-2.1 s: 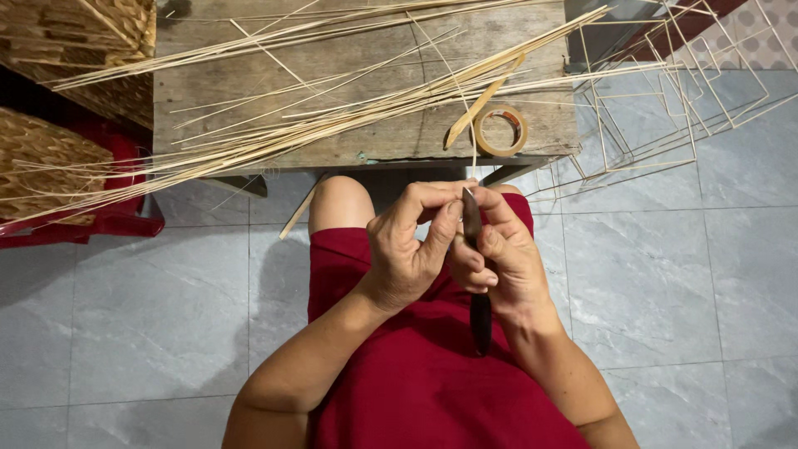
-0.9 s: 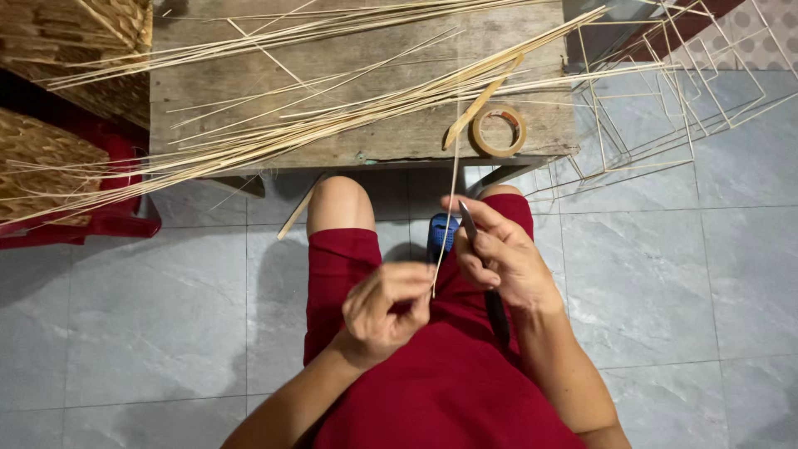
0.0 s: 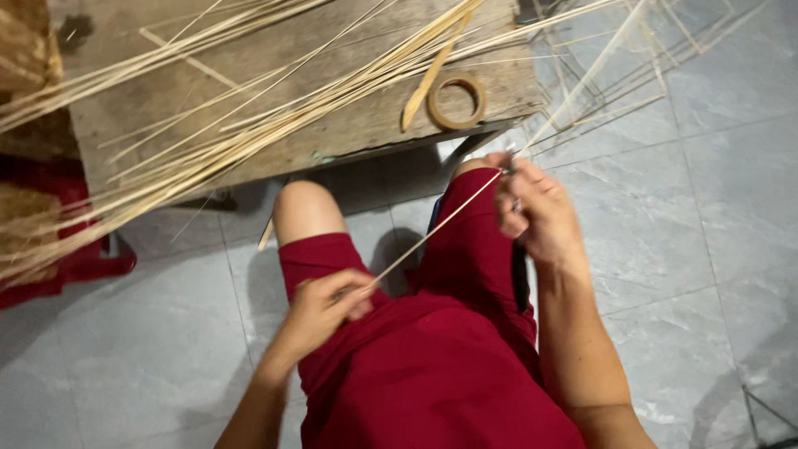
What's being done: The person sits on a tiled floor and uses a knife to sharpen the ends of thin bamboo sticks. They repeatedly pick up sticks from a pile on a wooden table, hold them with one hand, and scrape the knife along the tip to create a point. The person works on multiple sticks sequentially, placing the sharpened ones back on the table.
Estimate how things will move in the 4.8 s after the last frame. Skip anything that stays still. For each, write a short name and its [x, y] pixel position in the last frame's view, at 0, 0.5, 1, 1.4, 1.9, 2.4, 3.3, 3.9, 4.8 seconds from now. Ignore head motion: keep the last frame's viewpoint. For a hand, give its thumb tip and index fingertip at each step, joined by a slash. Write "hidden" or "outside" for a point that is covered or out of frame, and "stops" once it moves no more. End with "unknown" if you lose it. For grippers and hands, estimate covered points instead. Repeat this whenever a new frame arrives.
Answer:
black-handled knife: [516, 237] [490, 241] [486, 296] [518, 273] [504, 277] [502, 278] [492, 272] [487, 269] [478, 275]
long thin bamboo strip: [486, 185] [452, 193] [498, 166] [440, 213] [429, 219] [427, 221] [407, 221] [404, 224] [389, 220]
left hand: [364, 289]/[374, 284] [311, 246]/[313, 222] [510, 168]/[520, 144] [492, 202]/[503, 179] [480, 207]/[494, 179] [474, 202]/[494, 176] [448, 196]/[472, 172] [445, 197]/[460, 175] [446, 198]/[436, 190]
right hand: [515, 174]/[492, 159] [483, 189]/[466, 172] [440, 259]/[423, 228] [542, 231]/[521, 175] [525, 235]/[503, 184] [521, 233]/[500, 183] [505, 228]/[490, 178] [508, 219]/[474, 175] [502, 218]/[457, 181]

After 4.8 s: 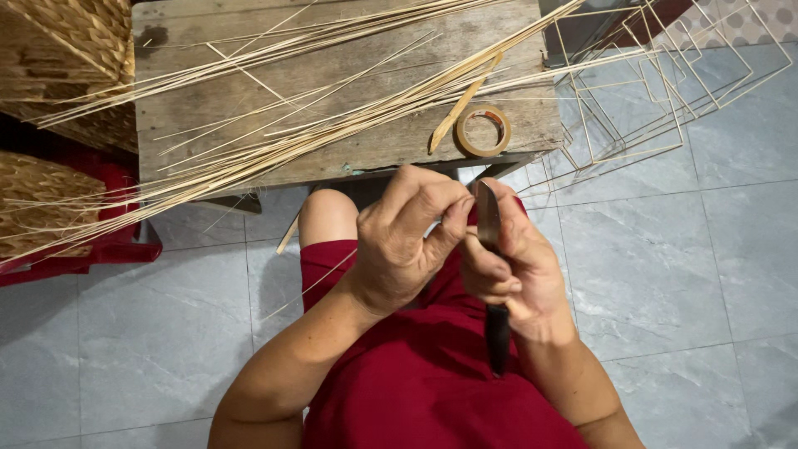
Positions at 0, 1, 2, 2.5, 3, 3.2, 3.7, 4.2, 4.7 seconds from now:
black-handled knife: [494, 277] [468, 276] [473, 267] [465, 260] [454, 258] [448, 270] [443, 252] [437, 248] [436, 256]
long thin bamboo strip: [418, 218] [430, 187] [443, 158] [476, 90] [427, 67] hidden hidden hidden hidden
left hand: [471, 200]/[463, 191] [468, 192]/[461, 143] [467, 169]/[463, 123] [506, 76]/[491, 83] unknown
right hand: [519, 225]/[480, 191] [454, 212]/[442, 177] [447, 188]/[436, 171] [433, 193]/[425, 178] [422, 201]/[415, 192] [418, 223]/[410, 215] [417, 210]/[410, 206] [408, 209]/[402, 203] [411, 217]/[404, 214]

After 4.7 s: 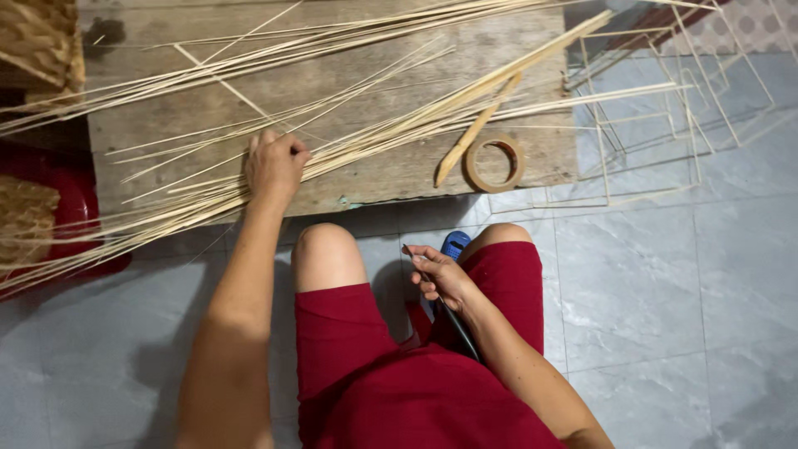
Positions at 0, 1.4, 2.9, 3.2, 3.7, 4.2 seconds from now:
black-handled knife: [443, 303] [506, 315] [500, 307] [499, 307] [494, 309] [492, 304]
long flexible bamboo strip: hidden hidden hidden hidden [408, 119] [463, 113]
left hand: [308, 156]/[301, 152] [270, 154]/[271, 150] [388, 132]/[383, 126] [391, 116]/[393, 109] [432, 115]/[437, 108] [466, 114]/[476, 104]
right hand: [416, 259]/[408, 252] [497, 274]/[471, 259] [490, 273]/[454, 264] [488, 272]/[454, 263] [482, 271]/[450, 260] [479, 259]/[453, 252]

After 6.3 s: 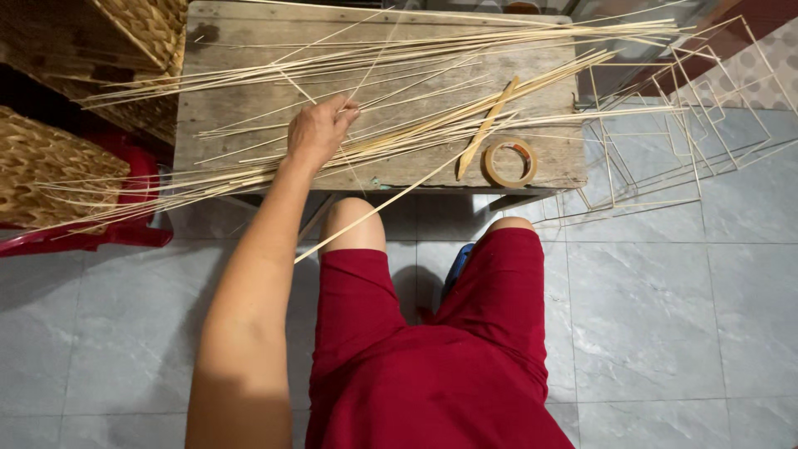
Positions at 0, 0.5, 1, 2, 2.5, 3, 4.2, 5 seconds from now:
black-handled knife: hidden hidden [731, 309] [681, 286] [670, 278] [665, 279] [665, 273] [599, 248]
long flexible bamboo strip: [380, 52] [348, 20] [337, 13] [657, 100] [624, 106] [620, 116] [625, 85] [577, 183]
short bamboo stick: [299, 89] [299, 89] [299, 89] [299, 89] [309, 81] [294, 78] [33, 87] hidden
left hand: [358, 112]/[353, 110] [330, 64]/[354, 62] [322, 58]/[336, 57] [310, 94]/[313, 81] [302, 97]/[302, 94] [287, 92]/[293, 84] [81, 152]/[83, 147] [228, 275]/[230, 272]

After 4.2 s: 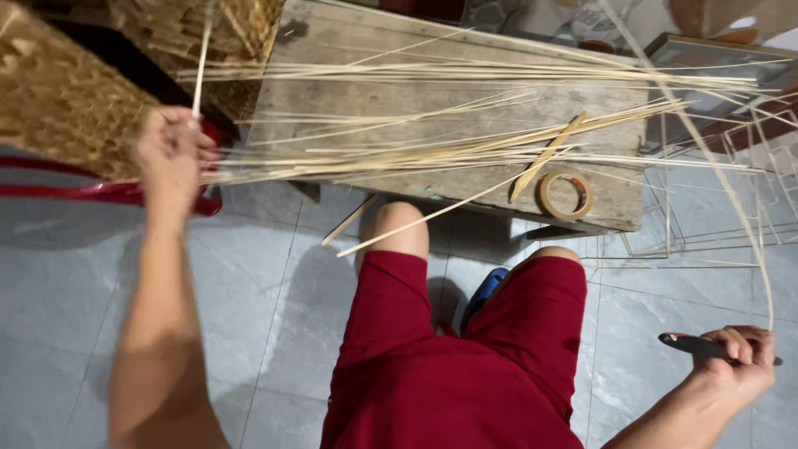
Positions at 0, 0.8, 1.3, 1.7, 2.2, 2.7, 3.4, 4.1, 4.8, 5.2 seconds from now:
black-handled knife: [717, 349] [649, 308] [540, 281] [699, 316] [765, 339] [532, 299] [500, 299] [599, 359] [591, 358] [590, 359]
long flexible bamboo strip: [704, 150] [637, 237] [546, 240] [622, 276] [674, 262] [488, 278] [487, 284] [531, 295] stops
left hand: [197, 121]/[199, 117] [284, 255]/[285, 253] [493, 274]/[514, 244] [404, 289]/[413, 283] [331, 257]/[337, 250] [506, 250]/[522, 219] [607, 264]/[623, 244] [587, 274]/[610, 251] [586, 275]/[614, 253] [584, 268]/[617, 252]
right hand: [771, 328]/[765, 338] [707, 275]/[701, 287] [571, 238]/[558, 236] [739, 285]/[725, 278] outside [518, 273]/[509, 273] [476, 293]/[470, 290] [639, 321]/[627, 262] [628, 314]/[620, 261] [628, 315]/[619, 262]

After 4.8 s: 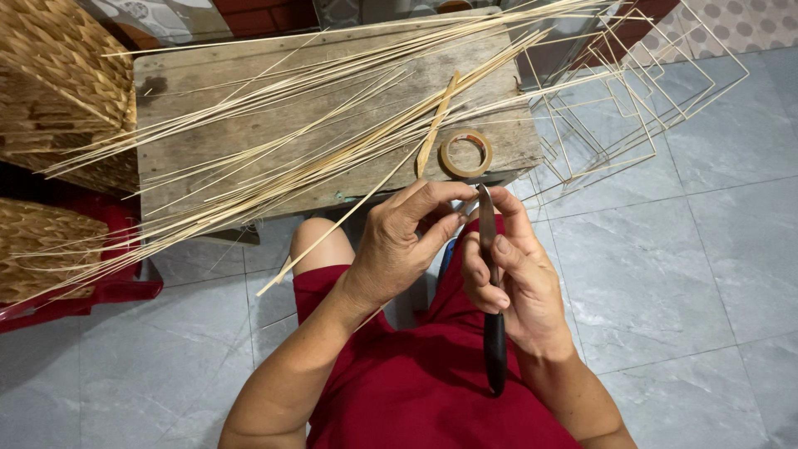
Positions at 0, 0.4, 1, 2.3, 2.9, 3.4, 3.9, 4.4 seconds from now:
long flexible bamboo strip: [418, 259] [419, 256] [433, 245] [446, 233] stops
left hand: [461, 216]/[470, 188] [457, 211]/[468, 187] [456, 211]/[473, 186] [475, 207]/[475, 188] [471, 203]/[473, 186] [469, 198]/[471, 184] stops

